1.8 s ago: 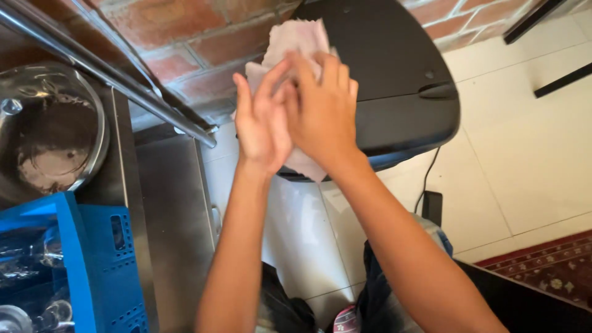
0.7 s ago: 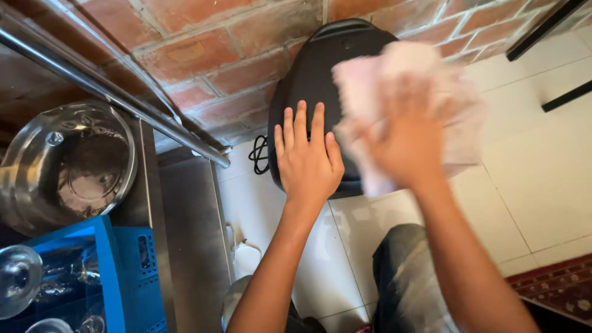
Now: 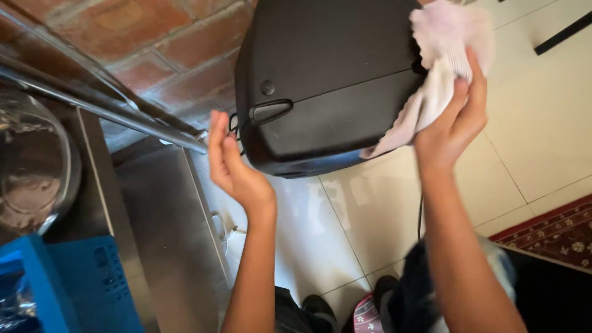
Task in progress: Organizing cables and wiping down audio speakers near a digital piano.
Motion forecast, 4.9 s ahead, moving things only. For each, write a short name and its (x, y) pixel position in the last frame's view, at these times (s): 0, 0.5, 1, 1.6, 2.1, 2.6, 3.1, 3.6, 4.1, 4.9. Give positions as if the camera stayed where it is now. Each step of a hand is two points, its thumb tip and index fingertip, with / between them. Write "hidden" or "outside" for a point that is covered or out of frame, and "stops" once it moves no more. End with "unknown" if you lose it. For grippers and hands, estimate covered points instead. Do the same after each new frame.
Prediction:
pale pink cleaning cloth: (442, 74) (342, 163) (381, 156) (365, 155) (356, 162) (365, 158) (370, 155) (379, 151) (326, 158) (323, 140)
left hand: (226, 138)/(224, 116) (247, 163)/(237, 142) (251, 161)/(243, 138) (255, 163)/(236, 141) (258, 169)/(238, 147) (260, 169)/(242, 144) (261, 164)/(242, 141) (253, 153)/(262, 139) (255, 148)/(266, 137) (252, 146)/(264, 138)
right hand: (463, 80)/(469, 50) (296, 169)/(314, 152) (345, 147)/(361, 130) (318, 140)/(319, 127) (321, 157)/(321, 136) (327, 143)/(334, 129) (330, 148)/(334, 130) (336, 157)/(339, 135) (296, 168)/(294, 158) (295, 149)/(300, 134)

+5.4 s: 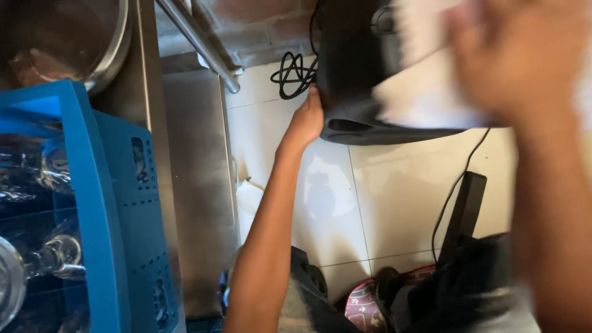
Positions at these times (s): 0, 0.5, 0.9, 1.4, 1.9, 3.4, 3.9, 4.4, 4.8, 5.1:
pale pink cleaning cloth: (453, 65) (497, 57) (498, 0) outside (583, 1) hidden hidden hidden hidden hidden
left hand: (312, 86)/(315, 84) (312, 56)/(303, 42) outside outside outside unknown
right hand: (452, 37)/(466, 19) (428, 6)/outside outside outside outside unknown

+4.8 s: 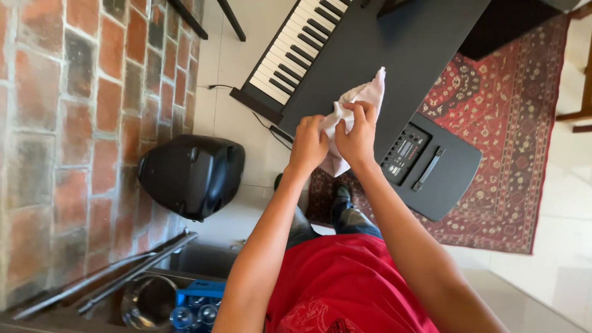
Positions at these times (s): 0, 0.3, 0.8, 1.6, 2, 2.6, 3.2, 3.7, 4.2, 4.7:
pale pink cleaning cloth: (350, 116) (351, 112) (375, 117) (399, 83) (378, 114) (365, 138) stops
left hand: (323, 131)/(323, 118) (297, 121)/(299, 111) (341, 108)/(344, 90) (342, 107)/(346, 92) (336, 126)/(342, 112) (318, 124)/(320, 110) (303, 145)/(301, 126) (359, 141)/(365, 116) (427, 157)/(439, 135) (565, 183)/(578, 158)
right hand: (344, 122)/(346, 106) (323, 116)/(346, 96) (344, 113)/(363, 95) (378, 92)/(379, 71) (358, 121)/(357, 103) (375, 106)/(374, 101) (384, 133)/(382, 114) (426, 156)/(435, 132) (501, 199)/(530, 172) outside

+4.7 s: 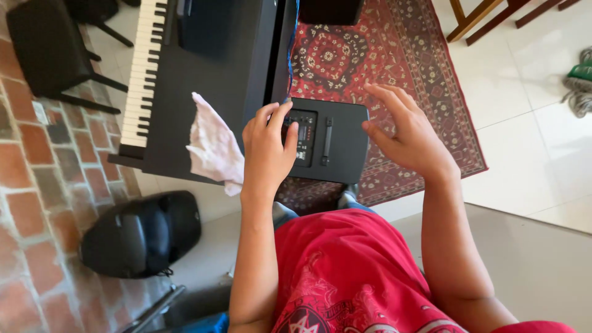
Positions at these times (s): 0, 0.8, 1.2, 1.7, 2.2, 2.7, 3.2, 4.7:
pale pink cleaning cloth: (216, 148) (216, 148) (216, 148) (216, 148) (216, 148) (216, 136) (304, 89) outside
left hand: (294, 127)/(288, 104) (326, 111)/(324, 87) (344, 101)/(335, 81) (278, 154)/(260, 145) (197, 169)/(183, 162) (221, 152)/(212, 147) (310, 108)/(299, 98) outside
right hand: (365, 127)/(368, 87) (393, 127)/(400, 80) (418, 99)/(408, 57) (317, 110)/(291, 89) (209, 142)/(184, 127) (224, 143)/(214, 136) (324, 96)/(316, 83) outside

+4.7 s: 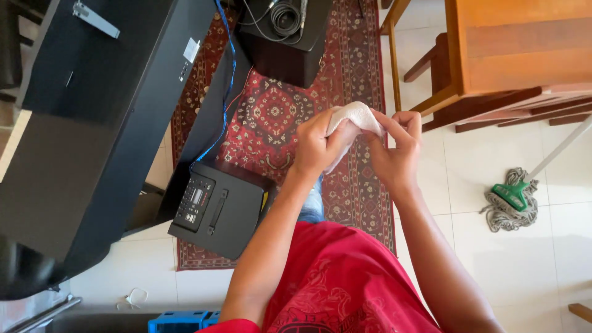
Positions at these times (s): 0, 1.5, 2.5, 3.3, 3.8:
pale pink cleaning cloth: (352, 125) outside outside outside outside
left hand: (343, 118)/(342, 108) outside outside outside outside
right hand: (368, 130)/(374, 110) outside outside outside outside

